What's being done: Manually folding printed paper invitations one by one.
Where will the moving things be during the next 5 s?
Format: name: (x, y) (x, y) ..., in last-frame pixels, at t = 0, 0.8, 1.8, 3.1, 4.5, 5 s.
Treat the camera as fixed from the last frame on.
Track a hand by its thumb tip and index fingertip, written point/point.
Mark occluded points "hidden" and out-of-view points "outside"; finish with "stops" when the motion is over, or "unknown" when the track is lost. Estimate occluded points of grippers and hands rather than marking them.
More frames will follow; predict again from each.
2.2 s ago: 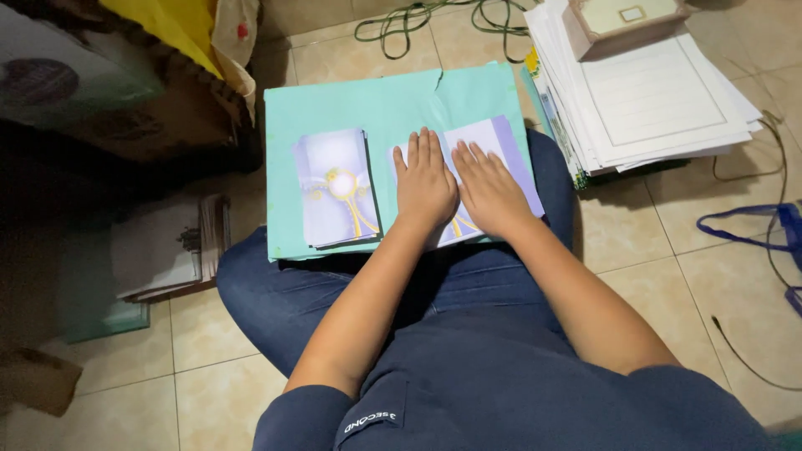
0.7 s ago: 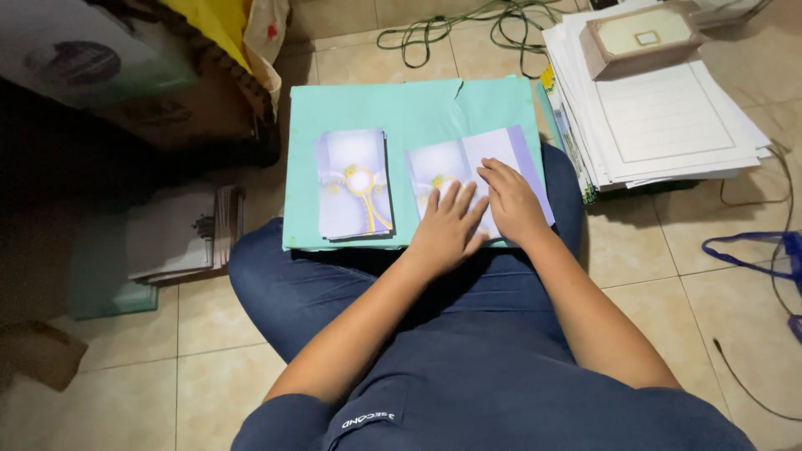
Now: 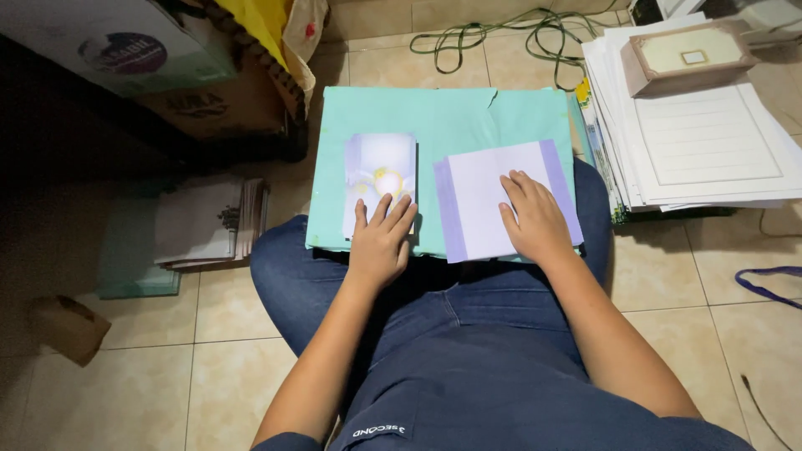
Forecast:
lavender printed invitation: (506, 200) (504, 191) (528, 187) (488, 187) (476, 206) (478, 203)
left hand: (402, 234)/(418, 204) (511, 219)/(498, 178) (517, 182)/(500, 173) (490, 187)/(483, 174) (489, 192)/(485, 157) (493, 179)/(495, 144)
right hand: (501, 205)/(503, 179) (548, 200)/(574, 180) (486, 324)/(453, 285) (514, 212)/(508, 181) (509, 214)/(497, 184) (515, 232)/(507, 201)

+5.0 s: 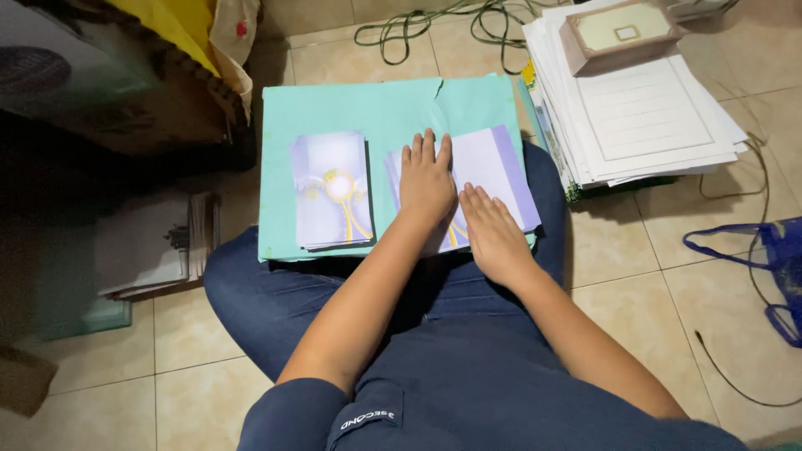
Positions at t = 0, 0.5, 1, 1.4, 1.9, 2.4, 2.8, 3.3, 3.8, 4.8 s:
lavender printed invitation: (434, 198) (432, 198) (434, 197) (435, 200) (432, 201) (436, 196) (422, 203) (339, 175) (331, 189) (331, 189)
left hand: (445, 172)/(444, 137) (439, 174)/(433, 143) (439, 174)/(432, 140) (443, 175)/(436, 144) (444, 172)/(441, 142) (447, 179)/(434, 146) (468, 260)/(460, 209) (374, 218)/(388, 192) (456, 210)/(456, 178) (469, 184)/(456, 168)
right hand: (472, 224)/(461, 193) (460, 193)/(446, 166) (456, 158)/(439, 132) (478, 218)/(466, 188) (473, 212)/(462, 182) (457, 161)/(448, 134) (475, 216)/(462, 192) (468, 208)/(469, 188) (473, 205)/(473, 186) (504, 238)/(487, 187)

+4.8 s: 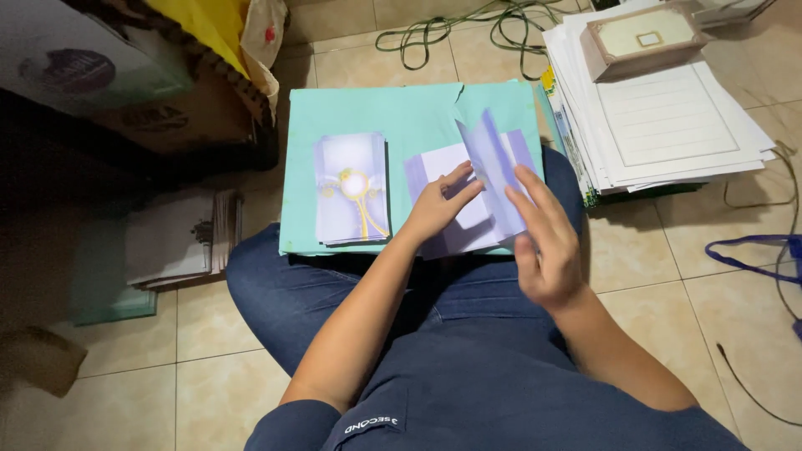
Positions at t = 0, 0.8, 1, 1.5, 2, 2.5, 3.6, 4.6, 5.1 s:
lavender printed invitation: (486, 182) (443, 197) (443, 201) (443, 198) (443, 200) (448, 200) (450, 199) (453, 192) (399, 179)
left hand: (485, 184)/(473, 169) (461, 183)/(455, 151) (458, 187)/(451, 154) (457, 181)/(451, 149) (459, 173)/(452, 142) (455, 176)/(447, 146) (452, 170)/(450, 140) (433, 156)/(434, 141) (400, 216)/(420, 188)
right hand: (518, 237)/(503, 186) (472, 207)/(466, 176) (478, 201)/(466, 171) (489, 224)/(477, 193) (482, 210)/(469, 181) (474, 187)/(458, 157) (472, 177)/(461, 150) (463, 189)/(476, 195) (479, 169)/(448, 179)

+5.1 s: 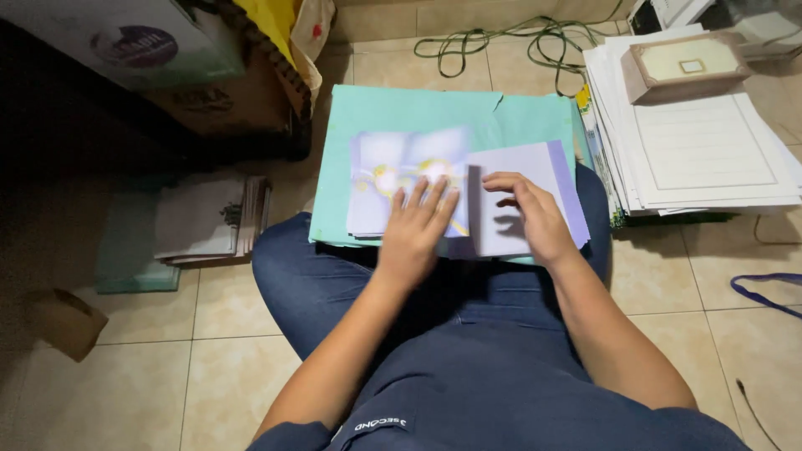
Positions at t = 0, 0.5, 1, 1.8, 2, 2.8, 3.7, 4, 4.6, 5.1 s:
lavender printed invitation: (435, 182) (385, 188) stops
lavender printed invitation: (516, 199) (516, 199) (526, 189) (481, 201) (483, 204) stops
left hand: (436, 216)/(460, 190) (468, 234)/(478, 203) (517, 213)/(512, 179) (497, 187)/(493, 157) (495, 190)/(494, 159) (499, 183)/(487, 148) (494, 191)/(491, 159) (495, 186)/(491, 155) (496, 187)/(495, 155) (498, 188)/(499, 157)
right hand: (519, 178)/(485, 185) (546, 214)/(586, 191) (561, 209)/(577, 184) (519, 223)/(503, 193) (517, 190)/(499, 159) (518, 220)/(512, 188) (511, 203)/(503, 171) (519, 244)/(504, 209) (523, 235)/(511, 201) (524, 239)/(515, 207)

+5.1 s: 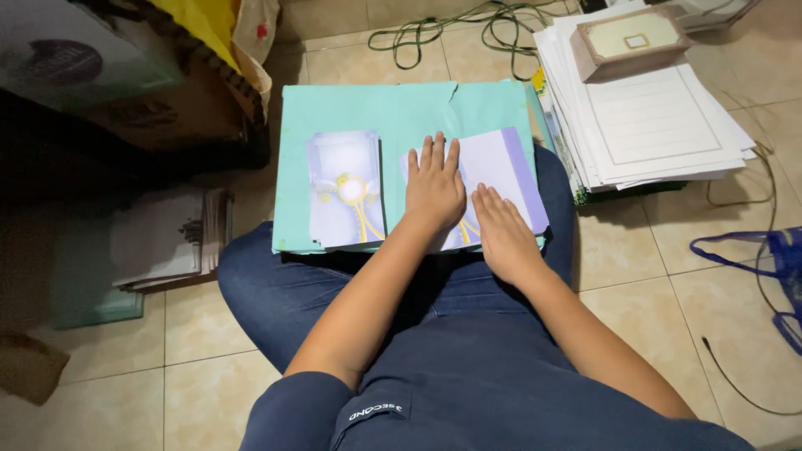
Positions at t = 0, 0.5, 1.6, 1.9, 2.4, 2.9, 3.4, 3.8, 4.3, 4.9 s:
lavender printed invitation: (442, 197) (443, 198) (348, 181) stops
lavender printed invitation: hidden hidden (474, 182) (474, 182) (477, 174) (459, 177) (445, 189) stops
left hand: (456, 174)/(455, 143) (458, 182)/(449, 150) (382, 231)/(374, 201) (457, 197)/(452, 167) (478, 201)/(478, 168) (449, 167)/(455, 162) (448, 166)/(440, 128) (454, 171)/(450, 137) (452, 167)/(445, 135) (450, 169)/(443, 137)
right hand: (486, 223)/(475, 192) (476, 186)/(463, 155) (483, 194)/(473, 176) (529, 181)/(536, 161) (527, 190)/(541, 169) (482, 213)/(472, 181) (477, 208)/(463, 180) (474, 191)/(458, 165) (478, 195)/(462, 166) (479, 196)/(467, 167)

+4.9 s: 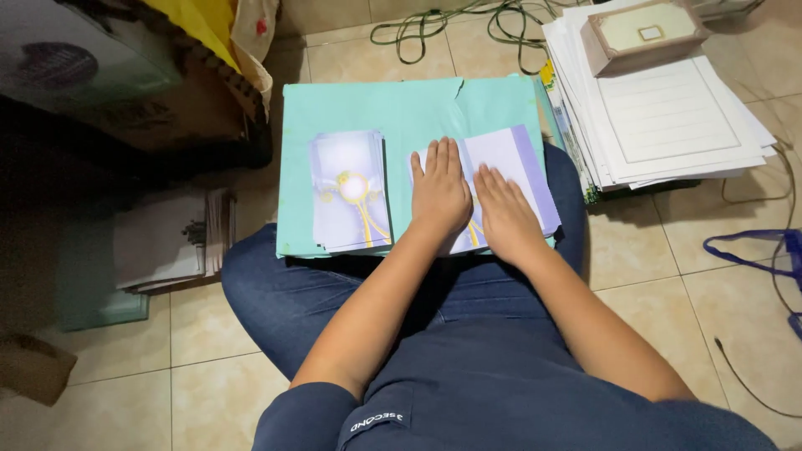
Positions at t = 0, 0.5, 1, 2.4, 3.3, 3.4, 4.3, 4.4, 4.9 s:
lavender printed invitation: (451, 198) (451, 199) (450, 202) (447, 196) (447, 198) (448, 200) (447, 210) (444, 218) (359, 189)
left hand: (459, 177)/(451, 143) (457, 174)/(452, 141) (460, 177)/(461, 144) (473, 182)/(470, 150) (465, 172)/(464, 143) (467, 173)/(465, 145) (492, 285)/(488, 219) (460, 268)/(486, 229) (379, 228)/(399, 196)
right hand: (488, 204)/(476, 174) (498, 227)/(480, 194) (490, 221)/(472, 190) (486, 222)/(477, 192) (493, 228)/(479, 196) (488, 206)/(476, 176) (508, 225)/(497, 222) (503, 215)/(499, 220) (504, 210)/(506, 226)

